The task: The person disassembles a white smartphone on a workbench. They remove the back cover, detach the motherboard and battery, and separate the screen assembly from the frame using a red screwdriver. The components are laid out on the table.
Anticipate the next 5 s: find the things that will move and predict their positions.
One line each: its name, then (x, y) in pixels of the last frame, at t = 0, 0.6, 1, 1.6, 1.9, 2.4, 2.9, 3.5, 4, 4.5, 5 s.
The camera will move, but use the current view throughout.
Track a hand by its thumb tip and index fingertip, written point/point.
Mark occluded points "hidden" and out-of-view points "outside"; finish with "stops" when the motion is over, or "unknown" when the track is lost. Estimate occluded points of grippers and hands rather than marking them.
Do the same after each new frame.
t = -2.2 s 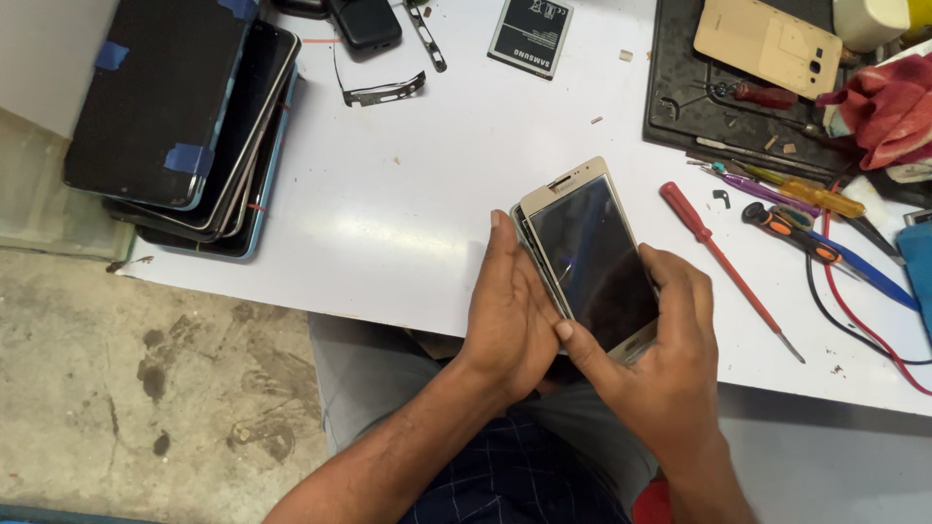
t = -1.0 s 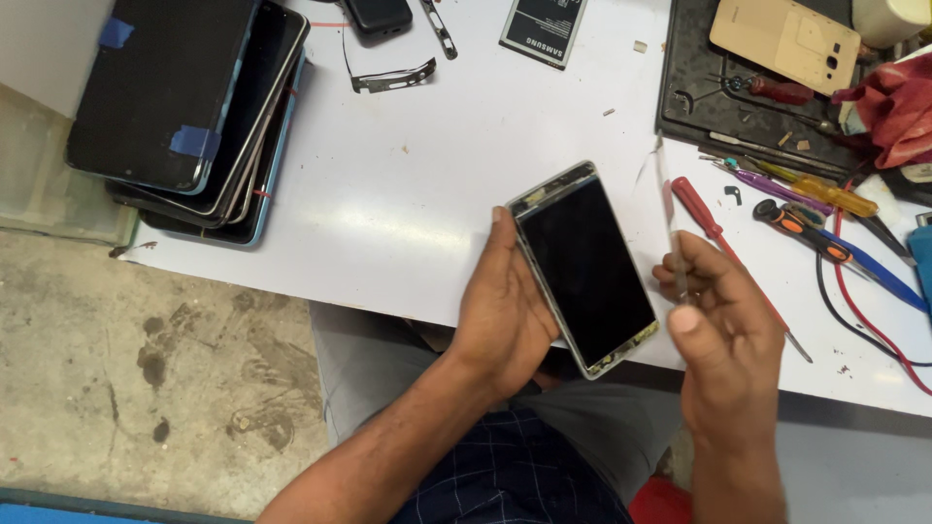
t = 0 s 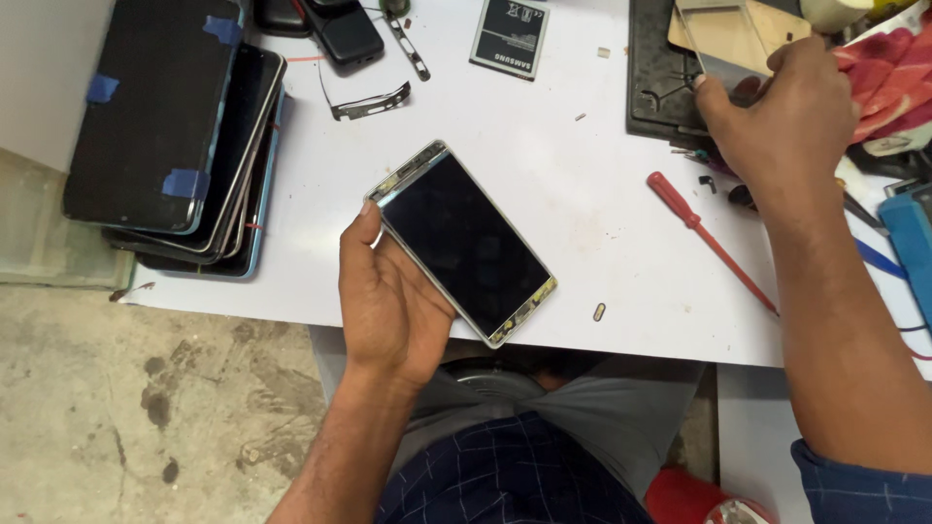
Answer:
gold-bordered front glass: (724, 41) (719, 73) stops
black LCD panel: (466, 245) (534, 228) (542, 232) (543, 237) (557, 238) (572, 228) (577, 234) (632, 224) (635, 226) (611, 237) (620, 241)
phone midframe with motherboard: (463, 245) (532, 228) (539, 231) (539, 237) (537, 244) (540, 246) (544, 250) (567, 247) (565, 241) (556, 255) (555, 262)
white phone housing frame: (463, 246) (531, 229) (538, 232) (538, 238) (536, 246) (539, 248) (543, 252) (566, 249) (564, 242) (554, 257) (551, 264)
left hand: (366, 211)/(446, 186) (430, 191)/(521, 171) (449, 207)/(525, 186) (457, 211)/(522, 194) (462, 210)/(527, 197) (474, 209)/(535, 198) (475, 209)/(536, 200) (529, 216)/(569, 221) (505, 212)/(578, 215) (505, 207)/(595, 222) (509, 213)/(581, 218)
right hand: (712, 90)/(774, 77) (542, 296)/(595, 221) (533, 300)/(593, 223) (538, 297)/(591, 233) (553, 297)/(603, 234) (576, 284)/(611, 224) (583, 287)/(606, 223) (673, 251)/(630, 236) (679, 265)/(633, 244) (645, 289)/(618, 244) (666, 284)/(613, 251)

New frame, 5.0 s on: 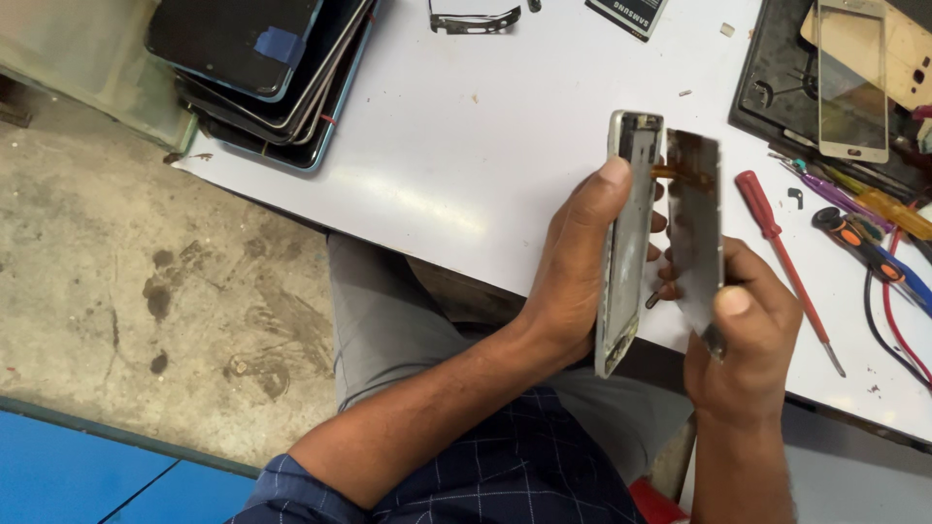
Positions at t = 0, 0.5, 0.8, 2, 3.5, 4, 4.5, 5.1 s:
black LCD panel: (696, 237) (711, 237) (730, 282) (799, 312) (766, 219) (929, 79) (861, 58) outside
phone midframe with motherboard: (631, 240) (633, 239) (678, 233) (759, 257) (657, 234) (608, 235) (606, 243) (608, 236)
white phone housing frame: (626, 242) (629, 239) (694, 223) (775, 233) (670, 228) (608, 237) (606, 245) (608, 237)
left hand: (609, 172)/(663, 203) (640, 179)/(652, 168) (749, 223)/(650, 167) (716, 201)/(698, 153) (633, 161)/(652, 160) (545, 143)/(649, 150) (543, 150)/(660, 162) (541, 152)/(645, 151)
right hand: (743, 290)/(680, 247) (761, 291)/(687, 244) (774, 279)/(716, 236) (841, 298)/(777, 226) (792, 283)/(716, 228) (901, 152)/(922, 137) (834, 116)/(908, 90) (605, 307)/(681, 243)

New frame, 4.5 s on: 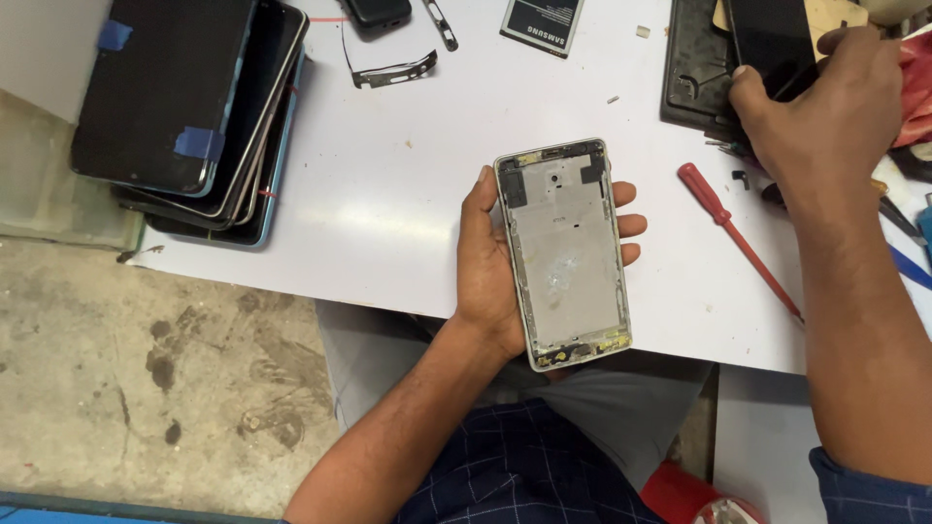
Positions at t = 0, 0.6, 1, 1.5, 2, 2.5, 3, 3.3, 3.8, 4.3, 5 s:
black LCD panel: (772, 33) (791, 118) stops
phone midframe with motherboard: (564, 253) (563, 246) (596, 232) (600, 233) (591, 237) (594, 258) (595, 260) (605, 260) (608, 260) (608, 255) (612, 247)
white phone housing frame: (564, 255) (563, 248) (596, 233) (600, 234) (591, 238) (594, 260) (595, 261) (605, 264) (608, 263) (607, 257) (612, 248)
left hand: (485, 176)/(600, 166) (481, 179)/(584, 158) (503, 175)/(554, 181) (509, 178)/(572, 206) (496, 184)/(557, 204) (528, 225)/(543, 205) (509, 207)/(541, 213) (508, 198)/(536, 194) (512, 238)/(530, 177) (530, 272)/(542, 194) (527, 286)/(549, 202)
right hand: (765, 88)/(827, 52) (572, 317)/(632, 242) (578, 316)/(656, 241) (586, 314)/(661, 243) (584, 315)/(654, 243) (607, 326)/(662, 246) (623, 331)/(660, 242) (650, 321)/(649, 237) (646, 325)/(641, 238) (542, 310)/(576, 271) (535, 311)/(577, 264)

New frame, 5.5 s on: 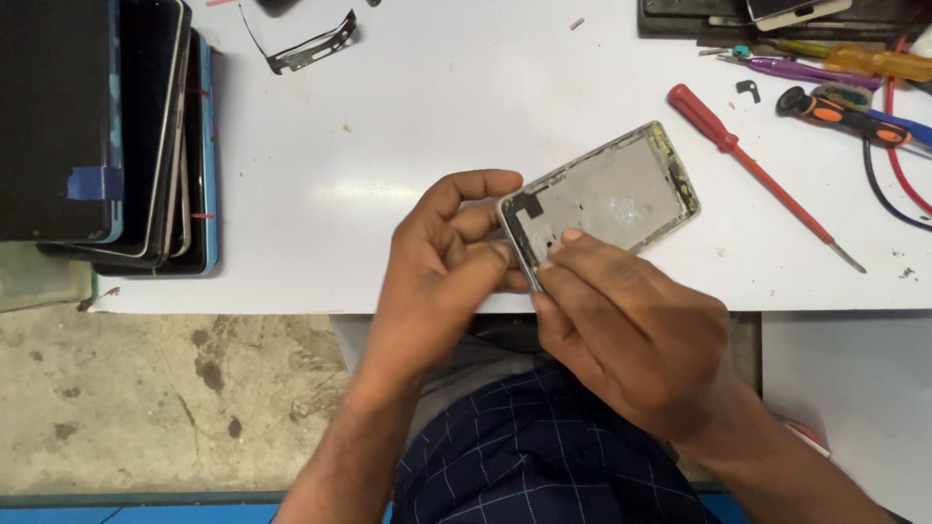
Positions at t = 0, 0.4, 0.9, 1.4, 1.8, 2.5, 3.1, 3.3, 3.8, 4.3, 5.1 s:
phone midframe with motherboard: (599, 204) (580, 174) (589, 165) (543, 154) (504, 139) (510, 147) (537, 147) (535, 136) (531, 136) (542, 136) (551, 326)
white phone housing frame: (599, 205) (580, 175) (589, 167) (543, 155) (504, 141) (510, 148) (537, 152) (535, 143) (531, 141) (540, 140) (544, 327)
red screwdriver: (759, 172) (759, 172) (759, 172) (759, 172) (877, 185) (821, 266) (798, 298) (787, 303) (760, 290) (667, 217) (666, 206)
left hand: (505, 244)/(512, 181) (518, 218)/(523, 219) (526, 238)/(540, 248) (495, 228)/(506, 227) (477, 206)/(490, 200) (468, 205)/(481, 192) (471, 192)/(508, 190) (465, 190)/(504, 171) (483, 199)/(507, 174) (504, 216)/(506, 170) (473, 229)/(603, 281)
right hand: (536, 294)/(547, 273) (592, 295)/(630, 240) (647, 246)/(610, 241) (735, 202)/(759, 166) (875, 182)/(863, 171) (804, 258)/(802, 244) (786, 285)/(788, 271) (766, 290)/(755, 285) (886, 211)/(843, 227) (635, 243)/(622, 209) (671, 231)/(629, 240)

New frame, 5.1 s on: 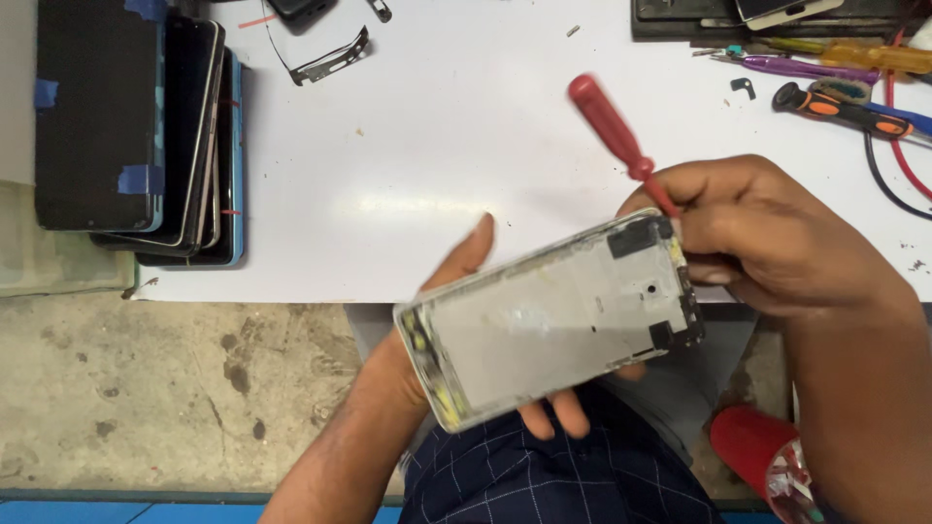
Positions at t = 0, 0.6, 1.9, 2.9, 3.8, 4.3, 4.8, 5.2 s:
phone midframe with motherboard: (553, 319) (579, 288) (615, 268) (637, 223) (645, 215) (551, 179) (525, 151) (622, 111)
white phone housing frame: (546, 320) (565, 288) (588, 278) (589, 244) (599, 227) (534, 203) (517, 183) (593, 105)
red screwdriver: (664, 201) (687, 205) (721, 131) (688, 162) (644, 78) (700, 152) (710, 196) (646, 204)
left hand: (477, 225)/(603, 274) (519, 252)/(614, 248) (565, 252)/(640, 253) (603, 268)/(601, 175) (625, 249)/(595, 163) (484, 160)/(556, 149) (437, 143)/(536, 120) (624, 186)/(524, 61)
right hand: (671, 226)/(630, 236) (641, 228)/(657, 190) (692, 160)/(674, 157) (648, 222)/(664, 152) (659, 188)/(641, 158) (676, 179)/(654, 162) (656, 223)/(663, 185) (698, 177)/(601, 202)

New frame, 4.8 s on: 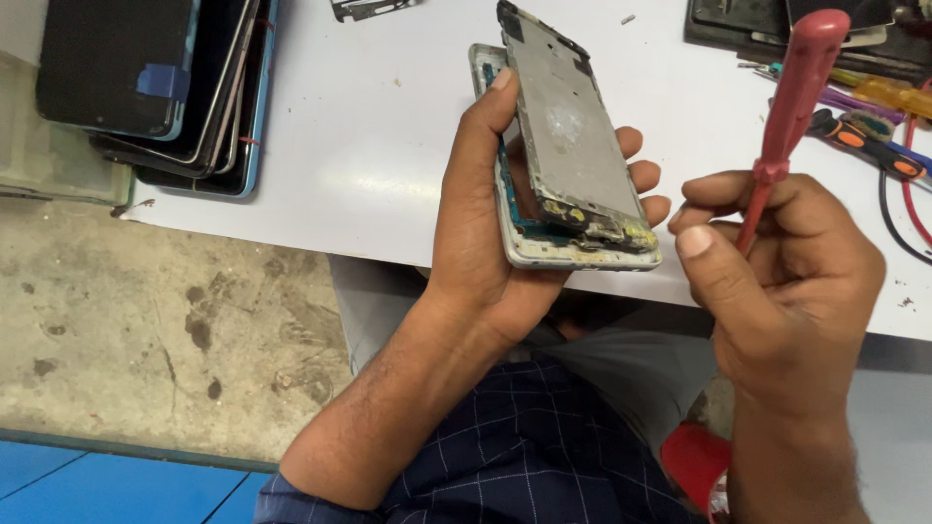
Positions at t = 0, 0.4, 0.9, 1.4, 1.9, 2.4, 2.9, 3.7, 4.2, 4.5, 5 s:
phone midframe with motherboard: (574, 131) (683, 104) (647, 175) (635, 167) (648, 159) (682, 146) (698, 155) (683, 163) (662, 151) (613, 144) (609, 146)
white phone housing frame: (558, 163) (655, 93) (652, 128) (501, 121) (479, 136) (485, 140) stops
red screwdriver: (757, 204) (686, 204) (680, 225) (718, 215) (731, 209) (759, 215) (747, 243) (740, 235) (724, 218) (677, 225) (685, 210)
left hand: (496, 101)/(583, 104) (674, 180)/(589, 37) (655, 194)/(582, 64) (513, 99)/(527, 106) (466, 134)/(435, 92) (566, 227)/(555, 217) (559, 224)/(549, 221) (542, 229)/(536, 205) (650, 191)/(621, 174) (575, 126)/(618, 155) (547, 153)/(629, 136)
right hand: (697, 224)/(708, 187) (746, 183)/(639, 197) (695, 187)/(653, 203) (684, 202)/(662, 199) (698, 196)/(671, 196) (703, 206)/(698, 202) (685, 232)/(693, 244) (685, 227)/(695, 239) (675, 202)/(684, 208) (602, 234)/(642, 201) (572, 248)/(672, 178)

